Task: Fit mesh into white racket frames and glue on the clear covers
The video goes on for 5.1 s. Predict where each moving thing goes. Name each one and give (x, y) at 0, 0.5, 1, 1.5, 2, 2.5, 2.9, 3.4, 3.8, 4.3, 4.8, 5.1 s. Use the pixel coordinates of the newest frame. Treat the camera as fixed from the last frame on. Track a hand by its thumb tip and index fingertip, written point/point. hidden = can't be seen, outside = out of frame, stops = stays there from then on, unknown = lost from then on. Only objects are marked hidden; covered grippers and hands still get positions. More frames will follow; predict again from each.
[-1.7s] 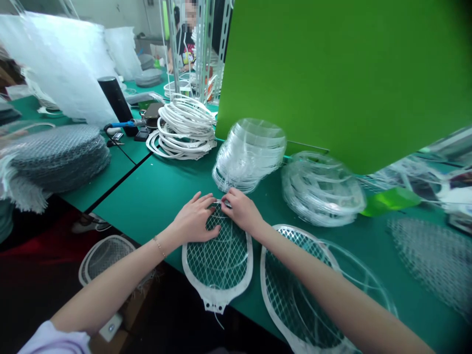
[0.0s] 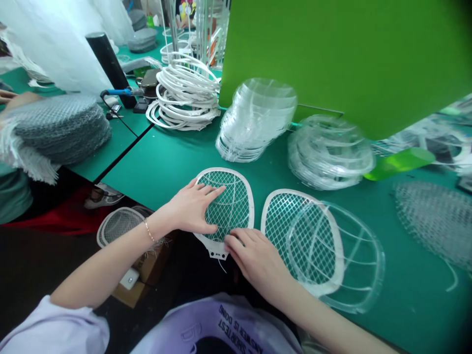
white racket frame with lattice: (302, 242) (302, 242) (302, 242) (302, 242) (302, 242) (302, 242) (302, 242) (302, 242) (302, 242) (304, 246) (294, 247) (293, 246)
clear ribbed plastic cover: (335, 256) (335, 256) (335, 256) (335, 256) (335, 256) (335, 256) (335, 256) (335, 256) (328, 254) (314, 245) (301, 242) (301, 242)
left hand: (217, 228)/(226, 188) (214, 241)/(229, 188) (212, 242)/(230, 189) (211, 242)/(230, 189) (211, 242)/(228, 192) (213, 243)/(228, 190) (213, 243)/(229, 193) (216, 240)/(226, 185) (287, 231)/(289, 204) (325, 212)/(322, 196) (304, 217)/(305, 202) (305, 219)/(306, 203)
right hand: (230, 244)/(227, 247) (229, 243)/(230, 248) (229, 244)/(230, 248) (221, 244)/(230, 245) (218, 243)/(223, 240) (218, 244)/(224, 242) (218, 245)/(222, 241) (247, 229)/(249, 222) (358, 217)/(357, 221) (322, 190)/(319, 197) (314, 195)/(305, 196) (315, 196)/(303, 194)

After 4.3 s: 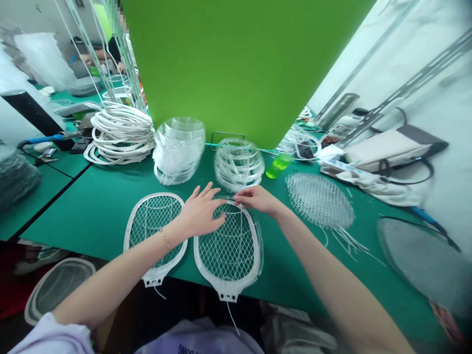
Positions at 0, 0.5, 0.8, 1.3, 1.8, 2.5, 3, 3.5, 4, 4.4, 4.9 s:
left hand: (226, 215)/(228, 202) (221, 222)/(225, 209) (223, 224)/(226, 209) (219, 223)/(225, 209) (221, 225)/(226, 208) (222, 226)/(225, 210) (219, 226)/(225, 211) (220, 225)/(224, 210) (219, 226)/(225, 211) (221, 226)/(223, 214) (221, 245)/(230, 222)
right hand: (230, 197)/(233, 202) (230, 201)/(227, 203) (231, 202)/(226, 202) (231, 202)/(226, 203) (230, 201)/(225, 204) (231, 201)/(228, 205) (231, 201)/(228, 205) (231, 201)/(229, 203) (231, 202)/(229, 205) (229, 202)/(229, 204) (233, 269)/(235, 258)

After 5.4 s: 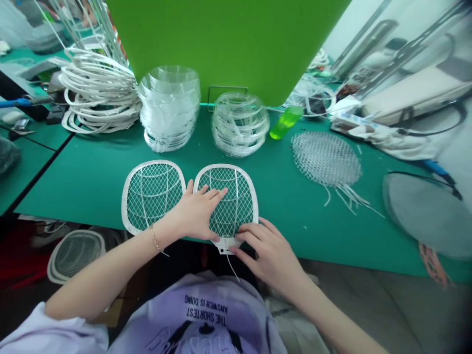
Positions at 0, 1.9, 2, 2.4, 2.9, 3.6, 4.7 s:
fine grey mesh with red wire: hidden hidden (342, 200) (225, 205) stops
left hand: (219, 240)/(228, 188) (202, 240)/(209, 215) (199, 238)/(195, 199) (202, 240)/(188, 197) (207, 242)/(210, 219) (221, 230)/(231, 216) (226, 242)/(229, 221)
right hand: (232, 244)/(237, 242) outside/(450, 168) (399, 186)/(386, 186) (243, 205)/(247, 206) (240, 206)/(247, 207) (250, 225)/(244, 216) (225, 260)/(222, 261)

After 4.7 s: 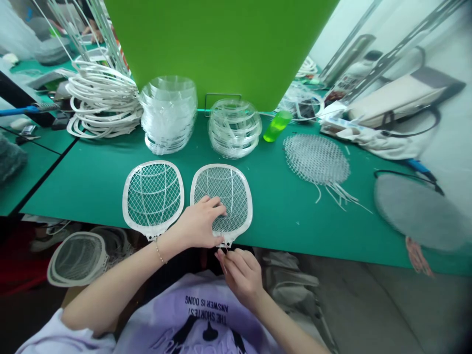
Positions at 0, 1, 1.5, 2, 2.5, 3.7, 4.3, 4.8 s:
left hand: (223, 238)/(225, 218) (222, 237)/(223, 219) (219, 236)/(223, 219) (221, 238)/(226, 218) (221, 237)/(225, 216) (222, 240)/(227, 215) (148, 236)/(160, 216) (163, 240)/(171, 230)
right hand: (222, 255)/(219, 256) (225, 260)/(221, 263) (222, 253)/(222, 264) (225, 260)/(218, 263) (226, 266)/(220, 259) (229, 264)/(222, 263) (216, 279)/(204, 267) (177, 244)/(168, 242)

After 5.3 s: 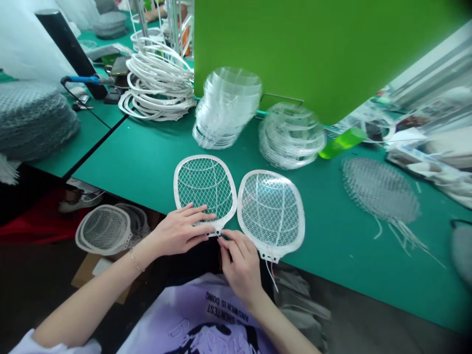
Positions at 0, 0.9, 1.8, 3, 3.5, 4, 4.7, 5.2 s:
white racket frame with lattice: (205, 193) (204, 193) (193, 201) (273, 212) (272, 213) (277, 212) (274, 214) (273, 216)
left hand: (207, 236)/(214, 230) (205, 236)/(213, 232) (170, 232)/(172, 220) (246, 204)/(244, 193) (244, 203)/(244, 196) (285, 233)/(288, 209) (288, 222)/(287, 197) (290, 208)/(274, 170)
right hand: (226, 242)/(219, 241) (222, 248)/(212, 248) (205, 244)/(200, 245) (308, 216)/(306, 205) (306, 216)/(304, 208) (303, 215)/(312, 197) (285, 186)/(283, 170) (277, 190)/(281, 171)

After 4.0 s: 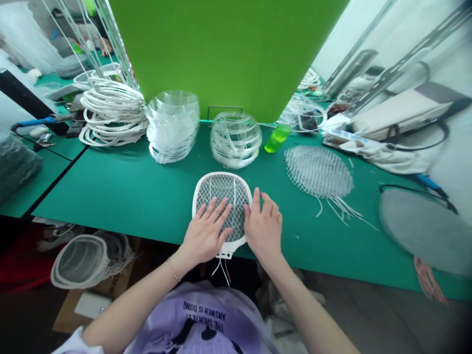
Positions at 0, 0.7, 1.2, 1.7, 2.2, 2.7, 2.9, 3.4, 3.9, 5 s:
white racket frame with lattice: (223, 211) (222, 214) (224, 215) (224, 211) (208, 209) (206, 207) (207, 210) (208, 209) (207, 209) (206, 215)
green glue bottle: (277, 138) (277, 138) (277, 138) (277, 138) (277, 138) (277, 138) (277, 138) (282, 135) (244, 237) (188, 166)
left hand: (231, 229)/(233, 207) (229, 219)/(228, 196) (234, 205)/(220, 174) (230, 195)/(225, 171) (213, 216)/(215, 195) (221, 228)/(223, 203) (219, 225)/(221, 200) (216, 213)/(216, 192) (215, 215)/(215, 194) (233, 243)/(237, 219)
right hand: (243, 209)/(252, 192) (230, 187)/(231, 172) (222, 191)/(229, 174) (237, 186)/(236, 173) (214, 199)/(220, 180) (216, 203)/(226, 180) (237, 178)/(249, 161) (276, 132)/(287, 128) (227, 229)/(233, 224) (175, 163)/(183, 156)

